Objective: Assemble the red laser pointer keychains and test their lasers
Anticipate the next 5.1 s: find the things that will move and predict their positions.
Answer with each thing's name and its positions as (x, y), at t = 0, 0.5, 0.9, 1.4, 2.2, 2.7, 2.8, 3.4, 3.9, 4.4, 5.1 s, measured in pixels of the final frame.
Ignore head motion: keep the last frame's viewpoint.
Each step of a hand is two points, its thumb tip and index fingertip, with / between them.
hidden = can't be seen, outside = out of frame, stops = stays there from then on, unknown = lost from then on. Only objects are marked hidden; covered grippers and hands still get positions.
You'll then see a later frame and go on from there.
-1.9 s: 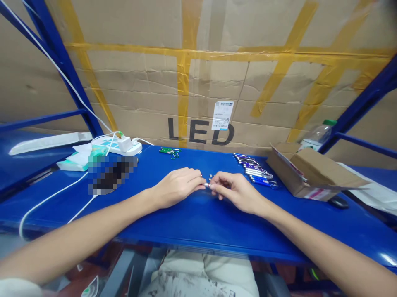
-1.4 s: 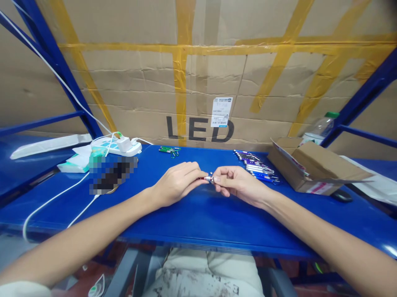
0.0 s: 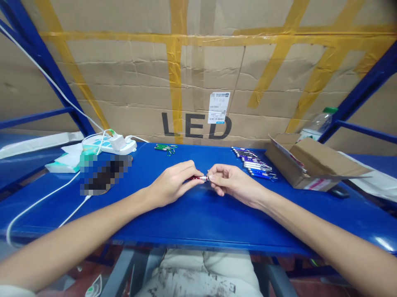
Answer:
red laser pointer: (198, 177) (195, 177) (195, 176) (190, 172) (194, 174) (194, 175) (195, 175) (197, 175) (199, 175) (195, 171) (196, 189)
red end cap with keychain clip: hidden hidden hidden (221, 174) (213, 171) (211, 170) (211, 170) (209, 172) (208, 171) (207, 170) (213, 196)
left hand: (202, 182)/(204, 179) (202, 180)/(203, 178) (201, 180)/(203, 177) (200, 173)/(201, 172) (201, 176)/(203, 176) (201, 179)/(204, 177) (201, 179)/(205, 176) (200, 176)/(204, 176) (201, 175)/(204, 177) (199, 170)/(201, 172) (205, 192)/(203, 190)
right hand: (207, 178)/(210, 180) (208, 176)/(211, 184) (210, 173)/(215, 182) (226, 191)/(232, 192) (214, 175)/(207, 175) (212, 175)/(205, 172) (212, 175)/(206, 172) (213, 176)/(206, 171) (213, 176)/(204, 174) (214, 176)/(201, 168) (221, 167)/(223, 171)

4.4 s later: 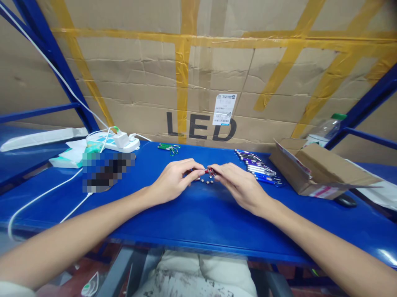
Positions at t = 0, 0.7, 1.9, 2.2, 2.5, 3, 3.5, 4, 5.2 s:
red laser pointer: (200, 172) (199, 190) (199, 197) stops
red end cap with keychain clip: (211, 172) (216, 198) (217, 201) stops
left hand: (203, 171)/(205, 173) (208, 193)/(205, 191) (199, 178)/(199, 177) (201, 175)/(201, 173) (201, 174)/(201, 172) (197, 167)/(197, 165) (201, 174)/(201, 171) (201, 176)/(201, 173) (202, 181)/(203, 178)
right hand: (218, 178)/(205, 170) (225, 169)/(226, 173) (221, 179)/(224, 182) (221, 182)/(224, 186) (218, 183)/(218, 184) (211, 188)/(201, 185) (213, 188)/(208, 190) (214, 189)/(213, 190) (213, 185)/(208, 181)

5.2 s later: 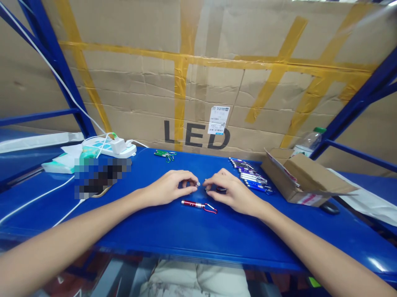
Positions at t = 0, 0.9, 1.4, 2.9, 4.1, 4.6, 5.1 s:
right hand: (207, 192)/(203, 188) (211, 183)/(204, 178) (208, 195)/(209, 197) (210, 190)/(209, 193) (207, 188)/(206, 193) (212, 183)/(209, 186) (211, 184)/(207, 178)

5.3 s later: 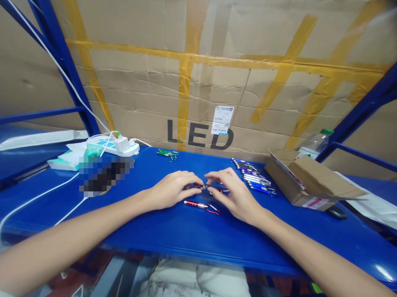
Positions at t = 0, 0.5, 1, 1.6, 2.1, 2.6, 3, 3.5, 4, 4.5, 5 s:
red laser pointer: (197, 186) (197, 184) (194, 179) (197, 187) (196, 180) (194, 175) (198, 185) stops
silver laser pointer tip: hidden hidden hidden hidden hidden (216, 184) (209, 186) (208, 185) (208, 186) (207, 189) (206, 189)
left hand: (200, 191)/(203, 188) (200, 189)/(203, 185) (198, 184)/(202, 180) (205, 192)/(206, 190) (202, 185)/(204, 183) (199, 179)/(201, 177) (201, 191)/(205, 188) (203, 190)/(205, 186) (203, 190)/(205, 187) (202, 192)/(205, 190) (203, 190)/(205, 190)
right hand: (211, 188)/(205, 178) (212, 185)/(208, 181) (210, 191)/(207, 195) (212, 188)/(205, 184) (213, 189)/(208, 178) (218, 195)/(219, 199) (214, 188)/(209, 187) (214, 187)/(209, 183) (213, 191)/(209, 189) (212, 191)/(211, 193) (211, 197)/(204, 201)

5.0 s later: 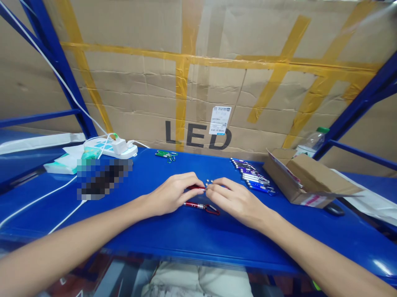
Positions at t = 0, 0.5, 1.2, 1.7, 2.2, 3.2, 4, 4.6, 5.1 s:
right hand: (211, 198)/(204, 202) (210, 193)/(210, 197) (205, 196)/(209, 191) (206, 188)/(210, 191) (204, 187)/(209, 196) (208, 185)/(209, 189) (205, 189)/(209, 193) (212, 190)/(208, 197) (202, 189)/(208, 193)

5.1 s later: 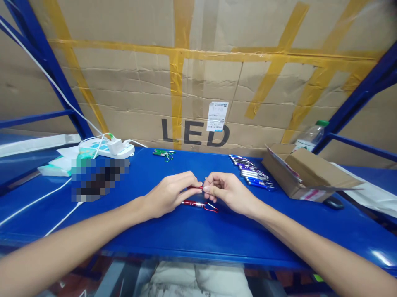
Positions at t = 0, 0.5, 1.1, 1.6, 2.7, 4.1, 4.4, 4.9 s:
red laser pointer: (197, 187) (194, 182) (194, 180) (194, 184) (195, 187) (197, 179) (197, 182) (197, 184)
left hand: (199, 190)/(200, 191) (199, 185)/(202, 182) (199, 183)/(201, 182) (200, 185)/(203, 189) (201, 186)/(199, 194) (200, 185)/(205, 181) (199, 186)/(203, 186) (202, 185)/(204, 191)
right hand: (199, 188)/(205, 191) (202, 181)/(206, 187) (207, 185)/(205, 184) (207, 189)/(204, 189) (206, 190)/(204, 192) (209, 184)/(206, 187) (205, 185)/(206, 190) (210, 190)/(207, 193)

